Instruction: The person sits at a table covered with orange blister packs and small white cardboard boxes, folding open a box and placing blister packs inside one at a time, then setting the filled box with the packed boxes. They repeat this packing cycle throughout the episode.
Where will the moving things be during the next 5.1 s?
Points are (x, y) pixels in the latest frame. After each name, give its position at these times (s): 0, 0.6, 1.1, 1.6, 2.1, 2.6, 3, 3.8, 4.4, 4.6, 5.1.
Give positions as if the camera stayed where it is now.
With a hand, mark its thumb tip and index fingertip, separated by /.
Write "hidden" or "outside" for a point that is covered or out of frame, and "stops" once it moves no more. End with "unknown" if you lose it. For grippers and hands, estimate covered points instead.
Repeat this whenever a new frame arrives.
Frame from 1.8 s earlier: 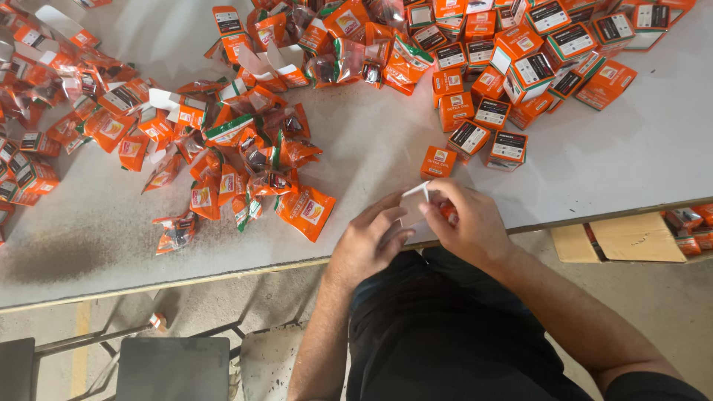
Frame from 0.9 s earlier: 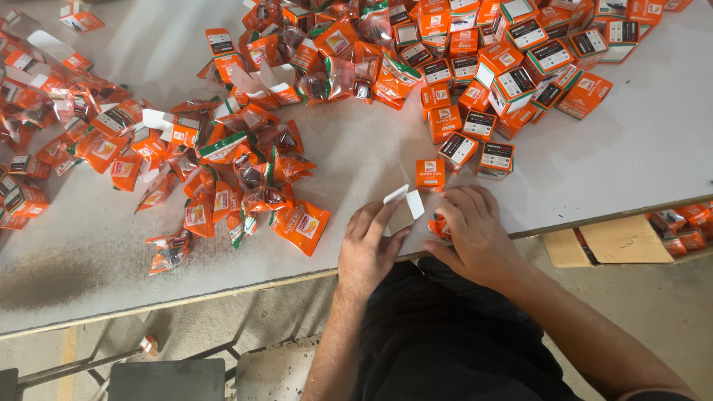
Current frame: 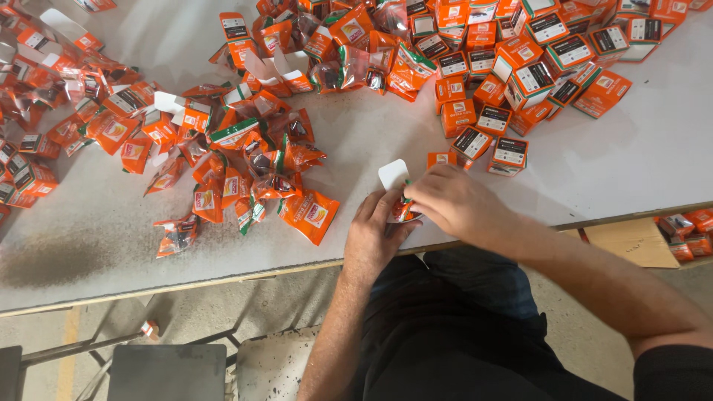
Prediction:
small orange cardboard box: (399, 205) (403, 208) (410, 201) (410, 212) (414, 214) (415, 212) (588, 148) (577, 116) stops
small orange cardboard box: (295, 76) (295, 76) (295, 76) (295, 76) (295, 76) (295, 76) (295, 76) (275, 75) (406, 217) (423, 220) (429, 215)
orange blister pack: hidden hidden hidden hidden hidden hidden (286, 187) (416, 220) (440, 219) (449, 218) (459, 212)
left hand: (421, 226)/(399, 186) (409, 226)/(376, 200) (409, 229)/(407, 201) (418, 232)/(410, 216) (416, 229)/(388, 209) (413, 234)/(403, 225) (279, 196)/(274, 178) (288, 66)/(289, 47) (375, 235)/(397, 217) (396, 237)/(409, 221) (438, 239)/(420, 216)
right hand: (415, 210)/(410, 197) (410, 224)/(402, 196) (428, 213)/(440, 177) (422, 214)/(419, 202) (417, 226)/(411, 212) (426, 232)/(413, 219) (591, 162)/(592, 147) (416, 228)/(401, 190) (446, 219)/(429, 201) (435, 216)/(442, 186) (438, 218)/(451, 194)

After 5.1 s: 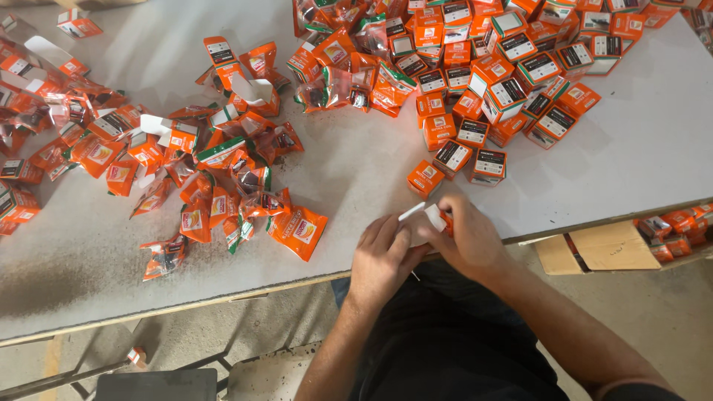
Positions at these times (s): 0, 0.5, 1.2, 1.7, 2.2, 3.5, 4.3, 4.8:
small orange cardboard box: (417, 226) (411, 222) (416, 220) (415, 225) (416, 220) (421, 227) (452, 224) (540, 152)
orange blister pack: (446, 222) (424, 213) (419, 227) (415, 232) (422, 219) hidden hidden hidden
orange blister pack: (299, 231) (299, 231) (299, 231) (299, 231) (299, 231) (299, 231) (299, 231) (391, 225)
left hand: (427, 249)/(408, 227) (423, 241)/(405, 205) (428, 239)/(413, 214) (413, 248)/(413, 224) (421, 240)/(418, 221) (424, 245)/(407, 228) (412, 259)/(417, 241) (383, 239)/(384, 219)
right hand: (425, 228)/(437, 204) (439, 242)/(425, 222) (428, 223)/(421, 213) (417, 248)/(415, 225) (438, 236)/(439, 201) (431, 234)/(413, 216) (464, 242)/(462, 234) (419, 257)/(414, 212)

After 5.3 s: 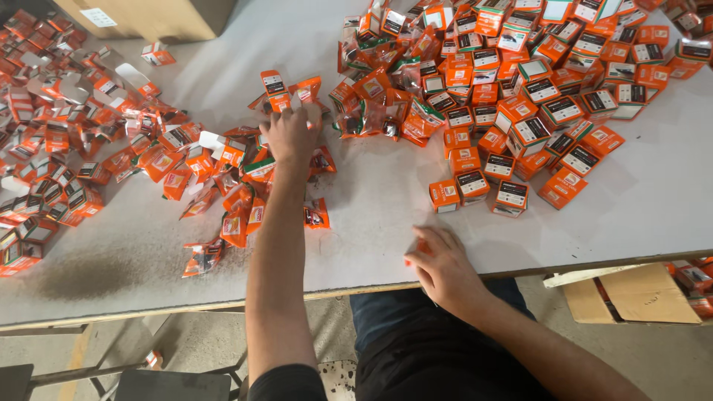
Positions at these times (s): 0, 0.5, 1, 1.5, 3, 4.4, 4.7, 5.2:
small orange cardboard box: (303, 111) (429, 252) (430, 250) (425, 238) (426, 245) (427, 244) (425, 243) (432, 242)
orange blister pack: (421, 247) (461, 262) (457, 258) (473, 245) (431, 252) (429, 250) (426, 250) (434, 248)
left hand: (321, 125)/(308, 109) (402, 275)/(415, 260) (409, 270)/(414, 250) (429, 257)/(409, 235) (429, 274)/(425, 232) (430, 267)/(424, 237) (434, 265)/(417, 234) (434, 271)/(426, 239)
right hand: (412, 271)/(406, 253) (438, 262)/(446, 232) (449, 245)/(448, 235) (464, 265)/(465, 237) (454, 255)/(432, 239) (435, 266)/(436, 241) (436, 250)/(432, 238) (437, 263)/(436, 243)

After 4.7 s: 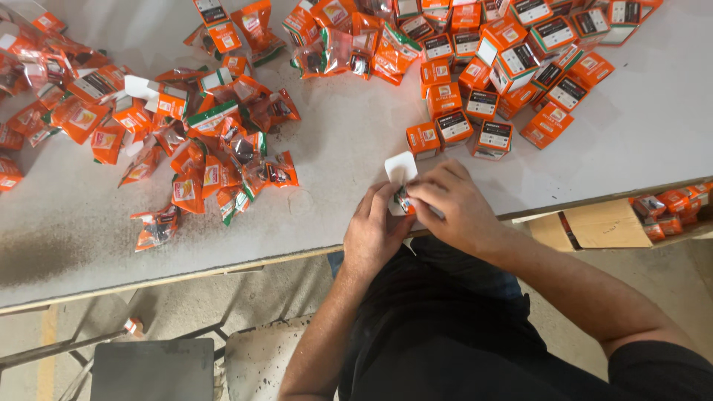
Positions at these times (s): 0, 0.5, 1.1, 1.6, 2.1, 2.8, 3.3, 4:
small orange cardboard box: (403, 195) (411, 194) (408, 192) (411, 187) (412, 203) (417, 199) (517, 141) (517, 141)
orange blister pack: (405, 203) (415, 200) (409, 197) (413, 188) hidden hidden hidden hidden
orange blister pack: (274, 172) (274, 172) (274, 172) (274, 172) (274, 172) (274, 172) (376, 187) (409, 202)
left hand: (412, 216)/(394, 185) (413, 222)/(404, 189) (409, 213)/(397, 194) (405, 219)/(414, 198) (410, 219)/(393, 206) (407, 224)/(407, 213) (366, 184)/(359, 169) (288, 81)/(276, 39)
right hand: (415, 201)/(410, 189) (417, 214)/(415, 194) (415, 195)/(416, 188) (425, 190)/(425, 171) (426, 209)/(413, 193) (427, 226)/(422, 209) (417, 242)/(421, 198) (407, 222)/(398, 205)

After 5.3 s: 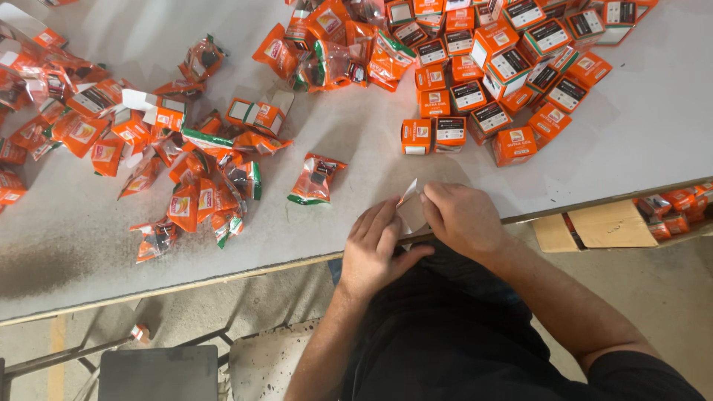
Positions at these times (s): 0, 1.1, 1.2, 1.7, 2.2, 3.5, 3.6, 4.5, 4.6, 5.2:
orange blister pack: hidden (422, 196) (417, 202) (412, 208) hidden hidden hidden hidden hidden hidden
small orange cardboard box: (413, 212) (408, 203) (409, 202) (410, 203) (411, 198) (411, 206) (410, 205) (482, 151) stops
orange blister pack: (316, 178) (316, 178) (316, 178) (316, 178) (316, 178) (316, 178) (316, 178) (316, 178) (310, 181) (410, 217)
small orange cardboard box: (269, 115) (269, 115) (269, 115) (269, 115) (269, 115) (269, 115) (269, 115) (258, 120) (260, 121) (277, 128)
left hand: (422, 243)/(399, 220) (418, 220)/(404, 187) (419, 220)/(406, 189) (418, 222)/(407, 194) (411, 224)/(407, 197) (413, 220)/(391, 206) (414, 221)/(394, 206) (274, 127)/(258, 104) (273, 129)/(264, 112) (288, 134)/(278, 126)
right hand: (422, 198)/(433, 199) (430, 215)/(409, 202) (428, 211)/(410, 197) (429, 209)/(413, 194) (420, 212)/(414, 189) (420, 215)/(413, 198) (422, 215)/(412, 199) (363, 207)/(353, 180) (309, 218)/(305, 181) (406, 211)/(403, 202)

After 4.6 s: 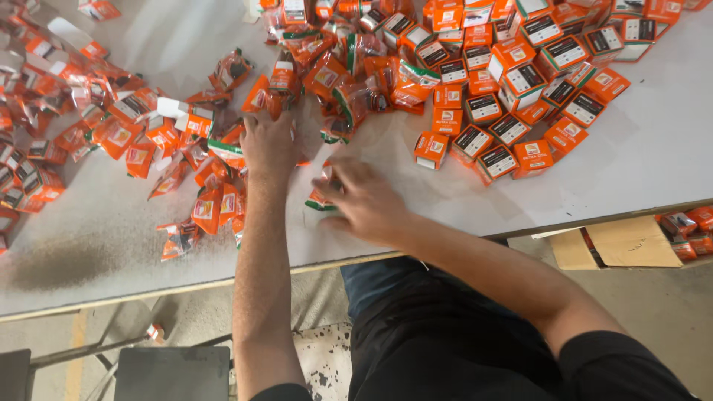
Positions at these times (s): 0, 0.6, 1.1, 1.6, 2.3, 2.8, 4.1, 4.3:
orange blister pack: (328, 187) (424, 225) (443, 225) (453, 204) (464, 199) (425, 202) (429, 218) (426, 220)
small orange cardboard box: (282, 130) (298, 136) (298, 133) (421, 208) (417, 210) (416, 213) (425, 214) (425, 215)
small orange cardboard box: hidden hidden (271, 126) (316, 196) stops
left hand: (293, 137)/(286, 121) (308, 142)/(298, 135) (316, 155)/(302, 147) (396, 228)/(403, 208) (425, 228)/(407, 195) (423, 235)/(414, 199) (427, 234)/(421, 217) (428, 236)/(418, 218)
right hand: (325, 223)/(323, 187) (420, 220)/(417, 211) (430, 209)/(429, 201) (435, 198)/(440, 184) (463, 226)/(467, 200) (444, 238)/(419, 207) (439, 230)/(432, 206) (435, 225)/(429, 210)

